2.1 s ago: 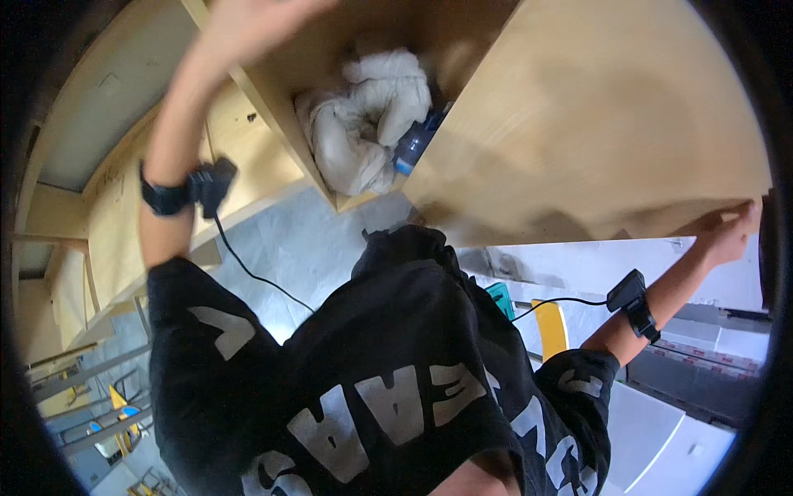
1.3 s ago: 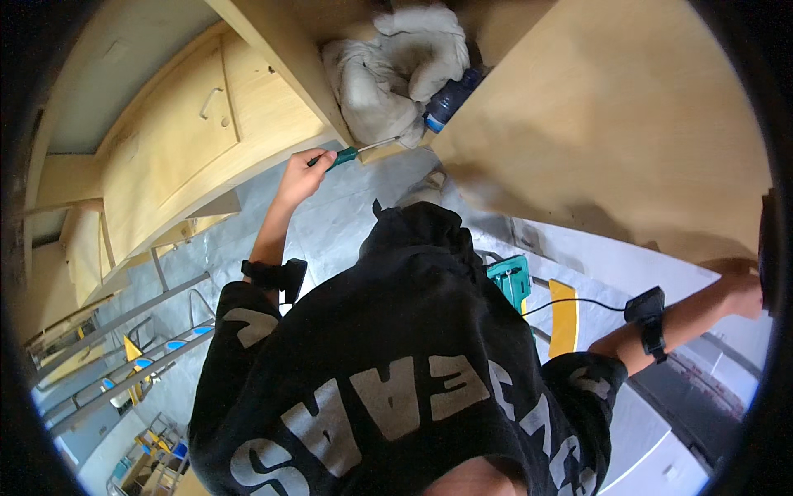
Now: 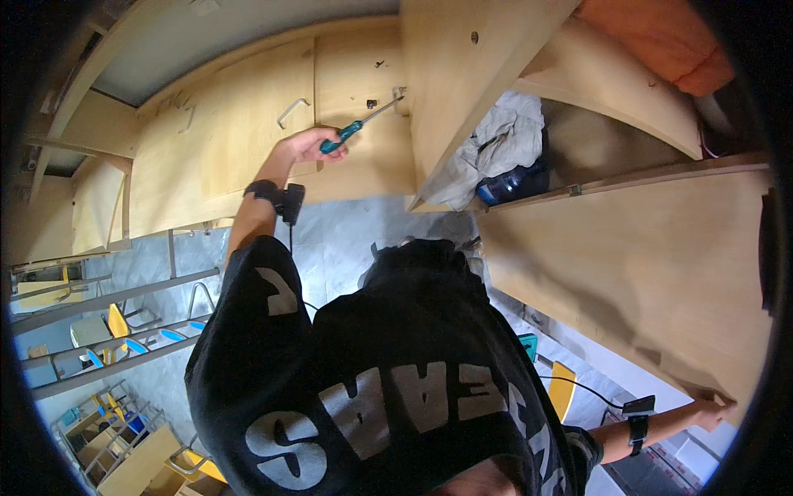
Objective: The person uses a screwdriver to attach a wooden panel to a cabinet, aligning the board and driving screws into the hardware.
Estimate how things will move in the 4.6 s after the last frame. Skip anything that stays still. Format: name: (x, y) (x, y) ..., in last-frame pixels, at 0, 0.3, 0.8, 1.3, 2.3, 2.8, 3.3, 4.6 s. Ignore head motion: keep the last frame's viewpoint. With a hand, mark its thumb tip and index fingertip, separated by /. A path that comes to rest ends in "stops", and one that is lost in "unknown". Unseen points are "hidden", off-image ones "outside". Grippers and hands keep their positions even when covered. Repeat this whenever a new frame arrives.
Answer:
green-handled screwdriver: (353, 128) (372, 99) (394, 85) (391, 91) (347, 151) (492, 205) (502, 222) (485, 201)
hinged wooden cabinet door: (632, 273) (634, 280) (644, 291) (659, 285) (647, 274) stops
left hand: (336, 138)/(343, 146) (388, 110)/(386, 111) (400, 93)/(394, 97) (399, 94)/(391, 99) (350, 156)/(361, 151) (490, 216)/(505, 209) (493, 235)/(504, 228) (481, 217)/(484, 205)

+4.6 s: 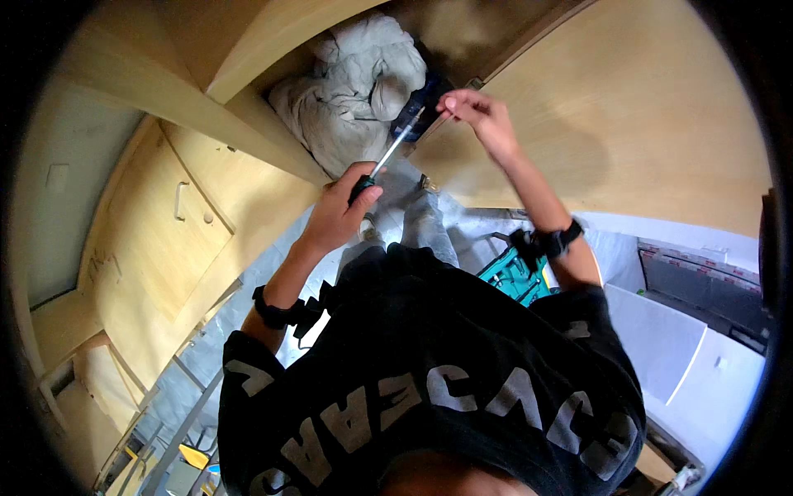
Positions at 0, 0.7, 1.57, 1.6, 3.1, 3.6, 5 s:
green-handled screwdriver: (375, 171) (369, 186) (385, 172) (386, 170) (442, 127) (447, 125) (450, 122)
left hand: (381, 191)/(379, 175) (373, 202)/(372, 184) (388, 184)/(390, 170) (390, 181)/(392, 167) (444, 135)/(448, 129) stops
right hand: (451, 106)/(445, 100) (484, 90)/(474, 83) (486, 81)/(483, 77) (487, 82)/(485, 78) (480, 84)/(478, 79) (490, 87)/(483, 85) (488, 88)/(484, 85)

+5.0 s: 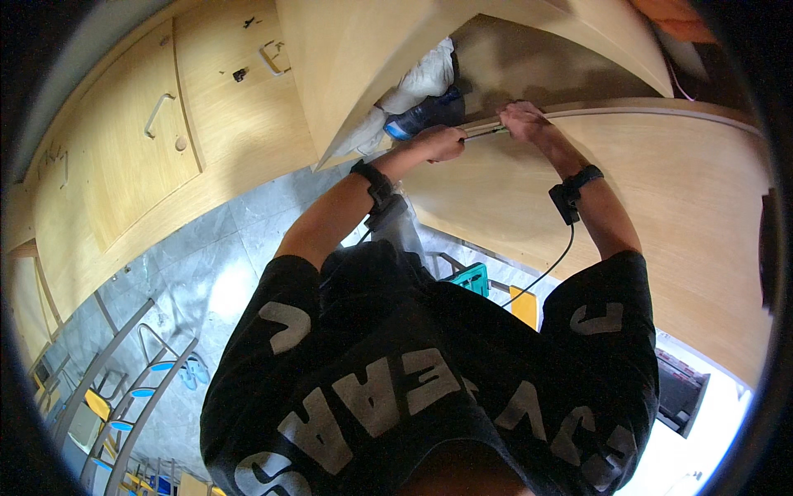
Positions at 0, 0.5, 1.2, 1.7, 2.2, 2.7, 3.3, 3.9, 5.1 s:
green-handled screwdriver: (466, 139) (466, 139) (469, 139) (460, 143) (461, 132) (453, 140) stops
left hand: (458, 145)/(461, 147) (457, 146)/(459, 148) (459, 146)/(462, 149) (456, 142)/(451, 149) (458, 137)/(452, 134) (452, 146)/(445, 136) (448, 155)/(445, 158) (440, 146)/(440, 158) (441, 160)/(437, 157)
right hand: (512, 124)/(510, 119) (516, 126)/(509, 120) (515, 128)/(509, 121) (510, 128)/(507, 121) (493, 126)/(490, 119) (457, 133)/(451, 139) (451, 141)/(450, 139) (458, 143)/(455, 140) (452, 138)/(454, 142)

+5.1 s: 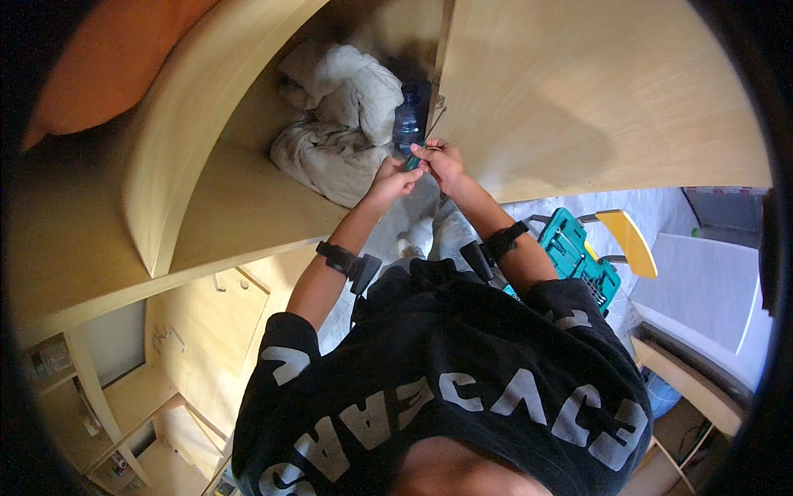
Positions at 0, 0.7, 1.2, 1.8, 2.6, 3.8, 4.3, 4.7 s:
green-handled screwdriver: (420, 149) (416, 146) (414, 142) (415, 145) (416, 146) (427, 128) (428, 126) (403, 190)
hinged wooden cabinet door: (589, 97) (589, 97) (589, 97) (589, 97) (589, 97) (589, 97) (588, 89) (606, 78)
left hand: (420, 170)/(415, 169) (414, 165)/(410, 165) (412, 159)/(414, 156) (405, 156)/(412, 159) (412, 153)/(422, 157) (420, 148)/(423, 162) (423, 162)/(422, 149) (410, 196)/(406, 209)
right hand: (414, 145)/(424, 142) (409, 144)/(421, 140) (409, 144)/(409, 140) (414, 136)/(414, 134) (416, 134)/(415, 134) (596, 210)/(609, 202) (615, 186)/(618, 174) (603, 173)/(606, 162)

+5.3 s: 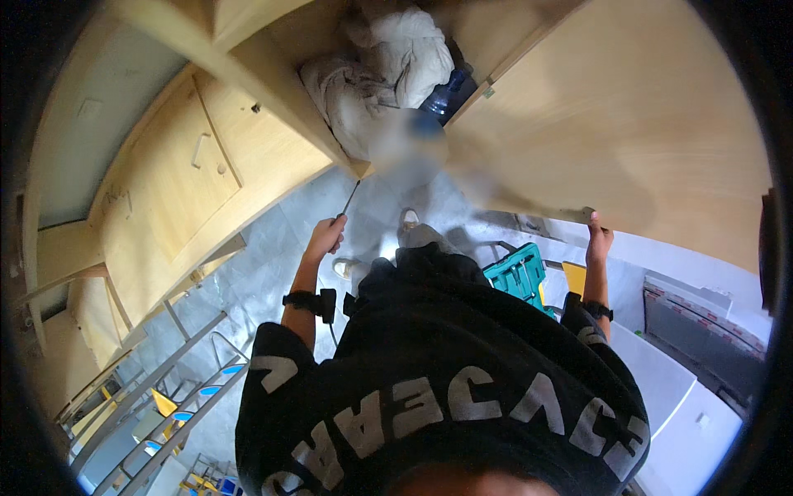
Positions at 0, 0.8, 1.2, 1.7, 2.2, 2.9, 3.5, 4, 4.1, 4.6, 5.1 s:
green-handled screwdriver: (342, 215) (300, 346) (281, 356) (316, 375) (347, 390) (308, 460) (323, 460) (283, 473) (263, 479) (246, 478) (245, 484)
hinged wooden cabinet door: (619, 136) (565, 157) (565, 157) hidden hidden hidden hidden hidden hidden hidden hidden
left hand: (346, 217)/(342, 233) (301, 344)/(306, 351) (281, 354)/(290, 357) (356, 357)/(364, 355) (346, 387)/(351, 384) (306, 459)/(309, 457) (321, 457)/(324, 457) (282, 472)/(285, 470) (261, 479)/(265, 477) (245, 478)/(248, 477) (244, 482)/(246, 483)
right hand: (595, 214)/(598, 207) (432, 230)/(433, 231) (300, 221)/(302, 222) (223, 293)/(226, 290) (230, 349)/(233, 347) (248, 397)/(250, 394) (213, 463)/(214, 462) (205, 419)/(206, 417) (204, 418)/(205, 415) (202, 442)/(204, 441) (186, 446)/(187, 445)

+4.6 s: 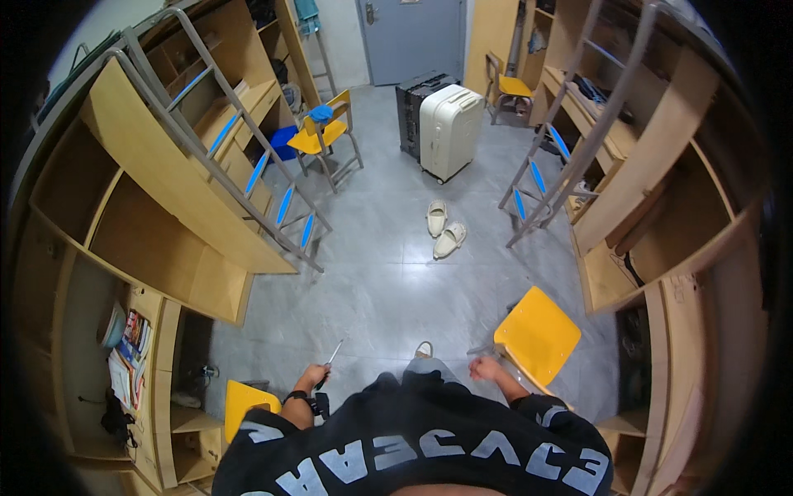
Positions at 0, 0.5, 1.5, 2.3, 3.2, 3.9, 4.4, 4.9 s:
green-handled screwdriver: (328, 365) (310, 338) (413, 100) (381, 99) (415, 65) (486, 35) (523, 34) (525, 37)
white suitcase: (450, 131) (450, 131) (457, 121) (420, 90) (423, 71) hidden hidden hidden
dark gray ribbed suitcase: (415, 109) (415, 109) (415, 109) (383, 91) (394, 56) hidden hidden hidden
loose light wooden panel: (491, 37) (491, 37) (491, 37) (491, 37) (491, 37) (491, 37) (501, 7) (505, 8)
left hand: (331, 364)/(330, 372) (319, 349)/(316, 353) (410, 104)/(414, 99) (387, 103)/(384, 98) (418, 66)/(418, 67) (482, 33)/(486, 34) (483, 17)/(484, 16) (484, 15)/(484, 18)
right hand: (472, 365)/(469, 368) (464, 260)/(463, 263) (455, 110)/(474, 110) (425, 92)/(432, 84) (470, 69)/(471, 74) (487, 34)/(484, 36) (520, 30)/(523, 32) (523, 34)/(524, 35)

